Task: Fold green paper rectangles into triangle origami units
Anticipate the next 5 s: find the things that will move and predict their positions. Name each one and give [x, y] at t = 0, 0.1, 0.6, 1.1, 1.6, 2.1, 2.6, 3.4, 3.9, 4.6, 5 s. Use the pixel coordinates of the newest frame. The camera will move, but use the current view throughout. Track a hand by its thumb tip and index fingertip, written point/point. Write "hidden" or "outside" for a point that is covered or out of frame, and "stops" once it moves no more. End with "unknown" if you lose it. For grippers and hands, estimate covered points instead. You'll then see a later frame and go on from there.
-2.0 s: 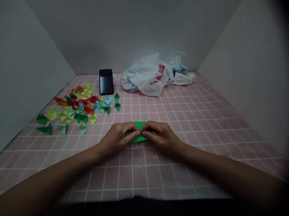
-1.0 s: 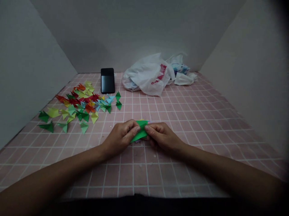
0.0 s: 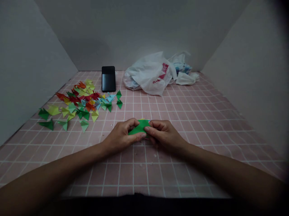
left hand: [145, 134]/[139, 132] [146, 136]/[139, 134] [146, 139]/[141, 140] [140, 125]/[135, 127] [139, 122]/[137, 124] [142, 125]/[140, 127] [138, 122]/[133, 125] [142, 127]/[137, 127] [143, 127]/[136, 130] [141, 128]/[139, 133] [141, 129]/[139, 134]
right hand: [143, 128]/[151, 137] [143, 128]/[152, 138] [143, 130]/[152, 141] [145, 127]/[147, 128] [145, 125]/[151, 133] [145, 126]/[150, 134] [145, 125]/[153, 133] [145, 130]/[148, 134] [143, 129]/[151, 136] [144, 130]/[148, 134] [144, 130]/[145, 134]

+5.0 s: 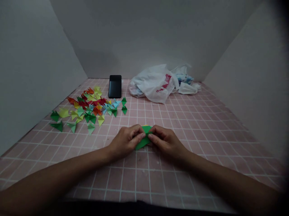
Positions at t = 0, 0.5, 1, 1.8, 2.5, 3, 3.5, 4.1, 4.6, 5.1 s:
left hand: [145, 135]/[142, 140] [148, 134]/[142, 135] [151, 136]/[145, 139] [147, 134]/[144, 131] [145, 135]/[144, 134] [145, 136]/[145, 135] [148, 135]/[144, 138] [148, 135]/[141, 138] [150, 140]/[142, 140] [148, 134]/[142, 139]
right hand: [148, 136]/[149, 140] [148, 133]/[148, 132] [150, 136]/[149, 132] [152, 135]/[151, 132] [153, 135]/[153, 133] [153, 135]/[154, 134] [152, 136]/[152, 135] [151, 130]/[152, 138] [149, 134]/[156, 143] [150, 132]/[156, 142]

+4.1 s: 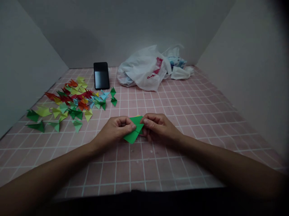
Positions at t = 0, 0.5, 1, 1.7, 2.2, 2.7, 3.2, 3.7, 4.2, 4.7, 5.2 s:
left hand: [138, 126]/[132, 130] [141, 131]/[133, 132] [138, 125]/[132, 131] [136, 127]/[138, 125] [139, 130]/[134, 128] [135, 126]/[132, 125] [138, 128]/[134, 126] [136, 127]/[134, 125] [136, 126]/[133, 123] stops
right hand: [140, 120]/[144, 129] [139, 125]/[147, 133] [140, 123]/[147, 133] [140, 124]/[145, 132] [139, 127]/[140, 126] [142, 126]/[140, 123] [140, 129]/[140, 124] [141, 128]/[142, 126] stops

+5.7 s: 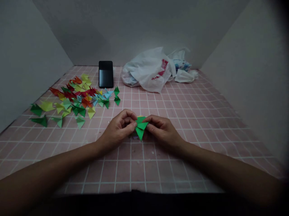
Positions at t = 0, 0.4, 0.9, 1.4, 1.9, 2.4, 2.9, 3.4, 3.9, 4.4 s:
left hand: [139, 123]/[136, 120] [141, 125]/[139, 122] [141, 128]/[140, 129] [142, 127]/[140, 133] [143, 129]/[140, 134] [142, 126]/[138, 134] [143, 124]/[137, 130] [143, 123]/[139, 128] [141, 126]/[137, 132] [143, 127]/[137, 134]
right hand: [144, 126]/[141, 127] [144, 129]/[141, 130] [144, 127]/[145, 135] [144, 124]/[147, 133] [143, 124]/[148, 134] [144, 121]/[147, 132] [142, 125]/[146, 135] [142, 124]/[146, 134] [140, 128]/[142, 131] [150, 114]/[148, 134]

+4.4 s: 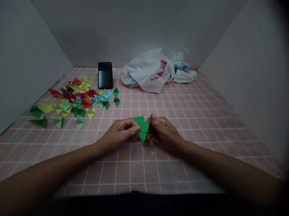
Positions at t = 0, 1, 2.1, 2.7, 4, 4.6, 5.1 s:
left hand: [142, 128]/[137, 135] [143, 129]/[138, 135] [140, 120]/[136, 127] [140, 120]/[137, 127] [142, 132]/[142, 126] [140, 133]/[140, 140] [138, 130]/[140, 124]
right hand: [149, 114]/[147, 135] [143, 122]/[145, 135] [143, 126]/[144, 131] [143, 127]/[143, 133] [147, 130]/[144, 130] [149, 130]/[146, 128] [150, 131]/[147, 135]

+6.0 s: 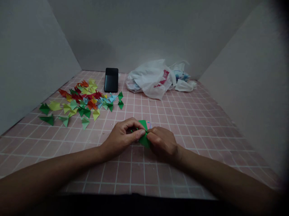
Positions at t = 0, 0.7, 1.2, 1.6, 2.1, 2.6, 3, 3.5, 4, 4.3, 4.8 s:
left hand: [145, 132]/[144, 133] [145, 131]/[139, 135] [144, 131]/[138, 133] [143, 129]/[140, 133] [143, 130]/[138, 134] [144, 129]/[139, 134] [146, 133]/[143, 134] [144, 135]/[140, 134] [145, 134]/[141, 136] stops
right hand: [147, 139]/[143, 142] [143, 139]/[139, 138] [146, 134]/[144, 138] [149, 131]/[145, 135] [146, 134]/[144, 137] [144, 136]/[143, 138] [147, 133]/[143, 135] [145, 134]/[144, 136] [145, 134]/[144, 137] [146, 133]/[144, 134] [146, 134]/[143, 133]

